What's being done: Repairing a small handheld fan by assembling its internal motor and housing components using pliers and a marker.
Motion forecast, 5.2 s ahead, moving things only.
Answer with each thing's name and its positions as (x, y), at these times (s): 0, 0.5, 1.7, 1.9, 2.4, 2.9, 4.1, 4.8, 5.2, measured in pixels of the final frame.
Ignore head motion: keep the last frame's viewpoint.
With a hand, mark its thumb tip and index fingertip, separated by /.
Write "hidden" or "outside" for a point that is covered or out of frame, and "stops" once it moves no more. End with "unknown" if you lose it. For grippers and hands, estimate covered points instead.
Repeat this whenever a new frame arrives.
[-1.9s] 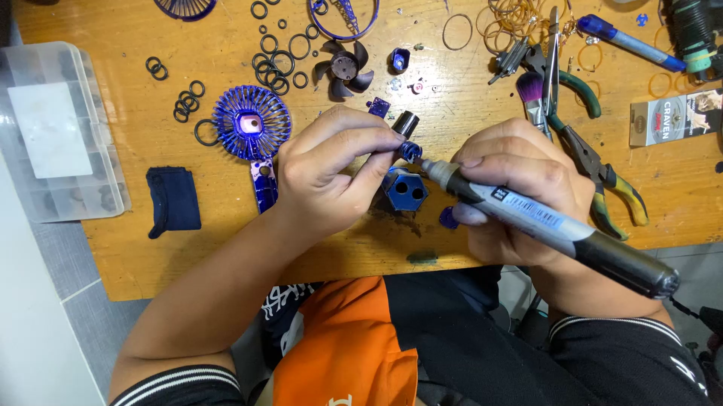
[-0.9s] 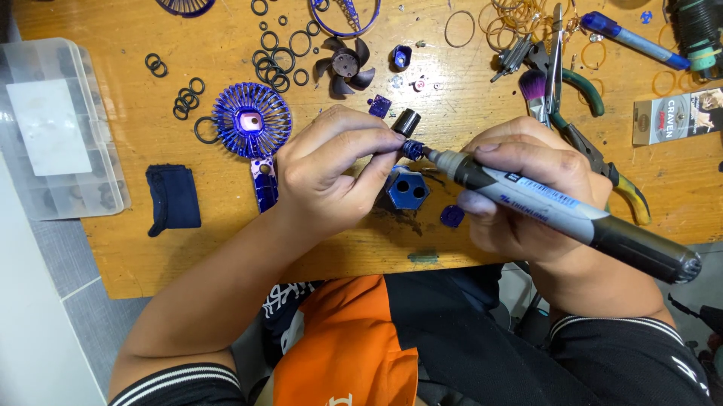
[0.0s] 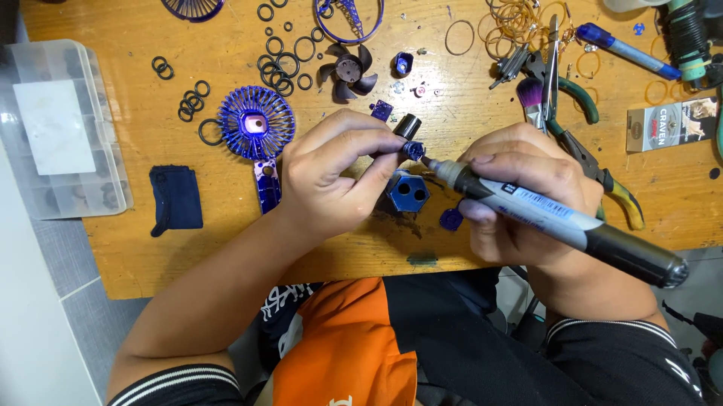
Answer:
black and grey marker: (554, 218) (557, 218) (563, 214) (551, 217) (557, 220) (499, 161) (498, 143) (520, 153) (510, 168)
small blue motor rotor: (413, 150) (415, 150) (416, 148) (417, 148) (416, 147) (420, 152) (423, 171) (421, 158) (423, 154)
left hand: (395, 145)/(399, 141) (397, 148)/(401, 142) (397, 146)/(402, 140) (398, 145)/(402, 138) (398, 145)/(403, 138) (402, 148)/(407, 143) (410, 162)/(415, 161) (407, 152)/(410, 145) (405, 148)/(412, 145)
right hand: (468, 198)/(483, 164) (470, 198)/(485, 165) (475, 198)/(482, 161) (468, 199)/(480, 160) (473, 202)/(486, 161) (433, 177)/(476, 154) (436, 156)/(471, 133) (448, 187)/(504, 158) (438, 186)/(481, 170)

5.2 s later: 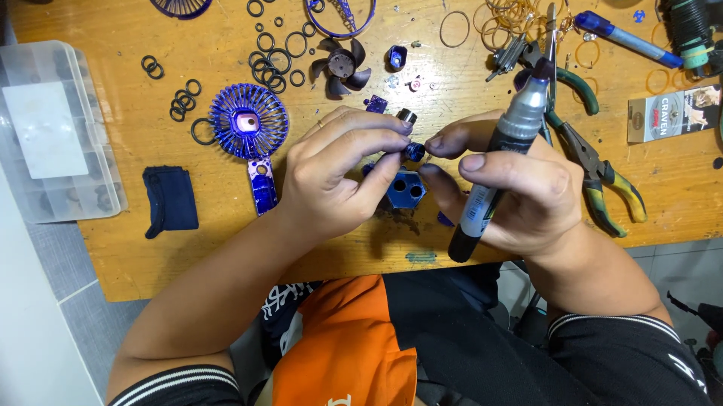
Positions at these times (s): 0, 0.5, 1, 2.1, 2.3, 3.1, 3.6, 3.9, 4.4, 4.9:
black and grey marker: (503, 164) (492, 168) (491, 171) (495, 157) (491, 165) (482, 174) (479, 168) (516, 165) (556, 167) (553, 166)
small blue motor rotor: (415, 151) (415, 152) (414, 156) (419, 152) (418, 156) (413, 160) (413, 161) (416, 159) (399, 129) (409, 142)
right hand: (430, 183)/(473, 166) (426, 178)/(468, 171) (425, 183)/(467, 174) (427, 184)/(471, 152) (427, 181)/(470, 162) (421, 180)/(458, 169) (417, 178)/(456, 162) (445, 187)/(500, 158) (487, 174)/(491, 121) (473, 175)/(469, 129)

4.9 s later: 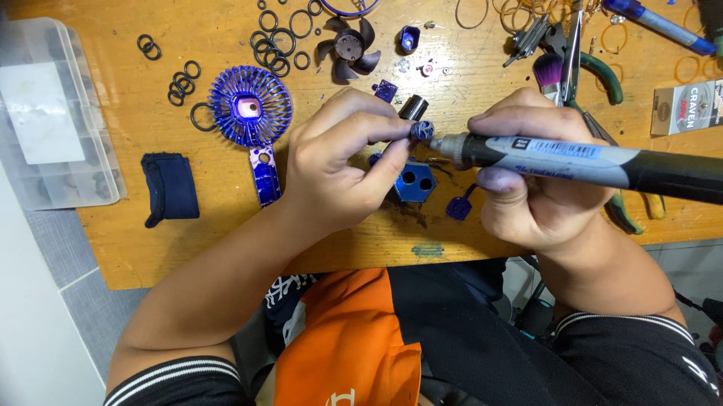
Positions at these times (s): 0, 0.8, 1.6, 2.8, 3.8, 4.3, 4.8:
black and grey marker: (582, 161) (587, 161) (591, 178) (595, 185) (589, 193) (594, 190) (598, 184)
right hand: (491, 169)/(488, 118) (504, 171)/(507, 120) (499, 177)/(506, 126) (498, 180)/(498, 130) (496, 187)/(487, 144) (498, 179)/(501, 134) (498, 177)/(505, 125)

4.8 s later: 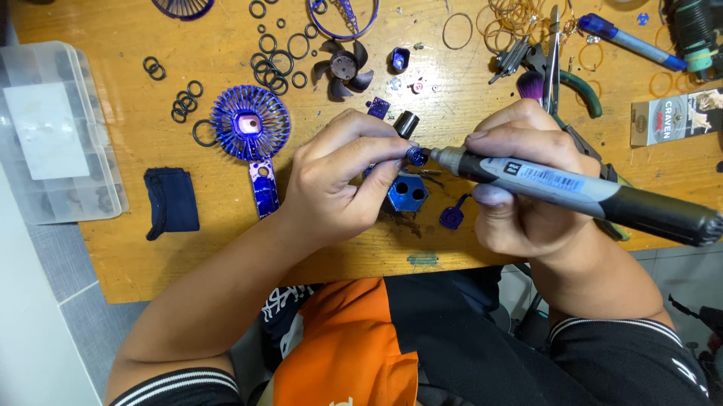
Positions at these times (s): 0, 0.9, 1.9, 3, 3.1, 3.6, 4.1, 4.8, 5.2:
black and grey marker: (574, 191) (475, 176) (582, 189) (523, 213) (508, 208) (556, 262) (546, 260) (631, 276) (515, 165)
black marker cap: (406, 124) (400, 131) (422, 134) (440, 225) (434, 230) (406, 206) (444, 231) (503, 236) (511, 183)
small blue motor rotor: (417, 156) (416, 153) (401, 124) (420, 199) (418, 203) (379, 165) (423, 196) (475, 203) (369, 179)
left hand: (398, 152)/(407, 146) (395, 153)/(403, 145) (386, 131)/(388, 125) (408, 205)/(414, 192) (410, 206)/(413, 196) (384, 182)/(388, 169) (421, 203)/(423, 197) (470, 218)/(475, 205) (373, 191)/(379, 180)
right hand: (483, 186)/(488, 138) (430, 166)/(459, 144) (513, 200)/(522, 167) (439, 229)/(486, 186) (431, 213)/(479, 175) (595, 267)/(481, 183) (522, 230)/(447, 191) (572, 226)/(506, 206) (482, 141)/(480, 145)

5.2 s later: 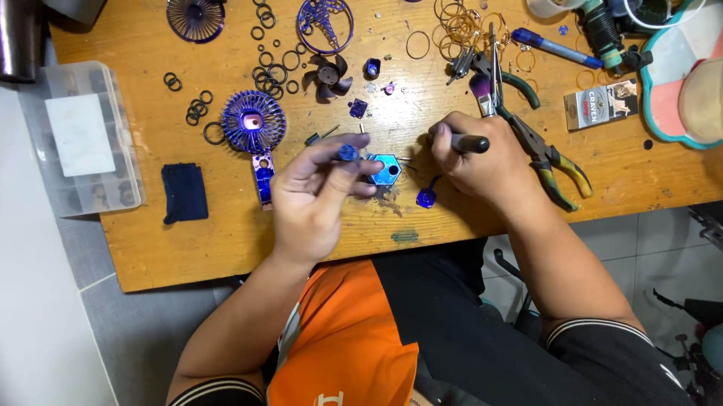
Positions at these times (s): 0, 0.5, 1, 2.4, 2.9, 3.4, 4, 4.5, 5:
black and grey marker: (465, 143) (472, 132) (464, 134) (455, 129) stops
black marker cap: (457, 146) (464, 113) (470, 85) (468, 96) stops
small blue motor rotor: (348, 152) (370, 153) (375, 162) hidden hidden (376, 163) (374, 168) (363, 172) (362, 171)
needle-nose pliers with yellow and dark handles: (541, 155) (541, 155) (541, 155) (541, 155) (541, 155) (534, 150) (479, 157) (365, 171) (357, 170)
left hand: (352, 162)/(356, 153) (367, 168)/(367, 160) (362, 172)/(367, 158) (373, 168)/(396, 118) (375, 170)/(397, 119) (380, 181)/(376, 147) (376, 173)/(376, 158) stops
right hand: (441, 130)/(442, 135) (435, 129)/(437, 138) (483, 130)/(458, 89) (531, 149)/(541, 108) (533, 156)/(544, 116) (527, 174)/(550, 132) (504, 184)/(520, 140) (406, 188)/(413, 148) (405, 197)/(419, 143)

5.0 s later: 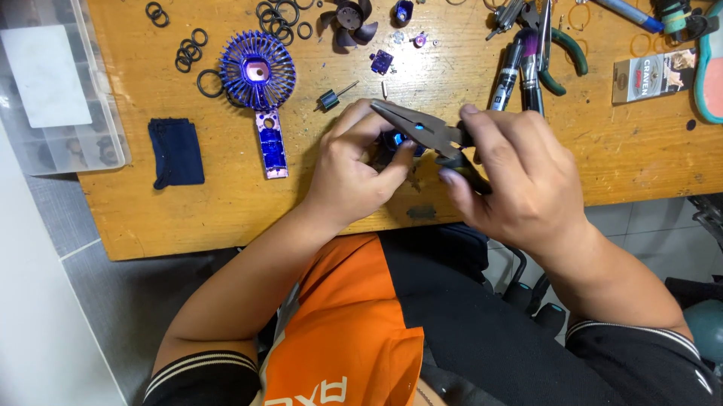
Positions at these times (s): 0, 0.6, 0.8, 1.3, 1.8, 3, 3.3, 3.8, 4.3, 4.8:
small blue motor rotor: (391, 139) (391, 140) (392, 140) (392, 142) hidden hidden hidden (406, 132) (387, 114) (368, 112)
needle-nose pliers with yellow and dark handles: (452, 143) (455, 137) (469, 135) (462, 137) (461, 150) (456, 157) (464, 159) (547, 142) (536, 115) (531, 92)
left hand: (407, 144)/(409, 124) (404, 144)/(404, 124) (406, 144)/(408, 123) (407, 145)/(408, 129) (405, 145)/(408, 126) (404, 148)/(400, 130) (405, 145)/(405, 127) (406, 139)/(410, 121) (381, 130)/(391, 103) (364, 129)/(372, 98)
right hand: (446, 173)/(470, 108) (438, 162)/(454, 113) (446, 174)/(470, 112) (441, 173)/(464, 115) (437, 166)/(450, 114) (432, 161)/(443, 110) (437, 162)/(444, 111) (485, 161)/(504, 103) (505, 139)/(502, 100) (508, 128)/(526, 83)

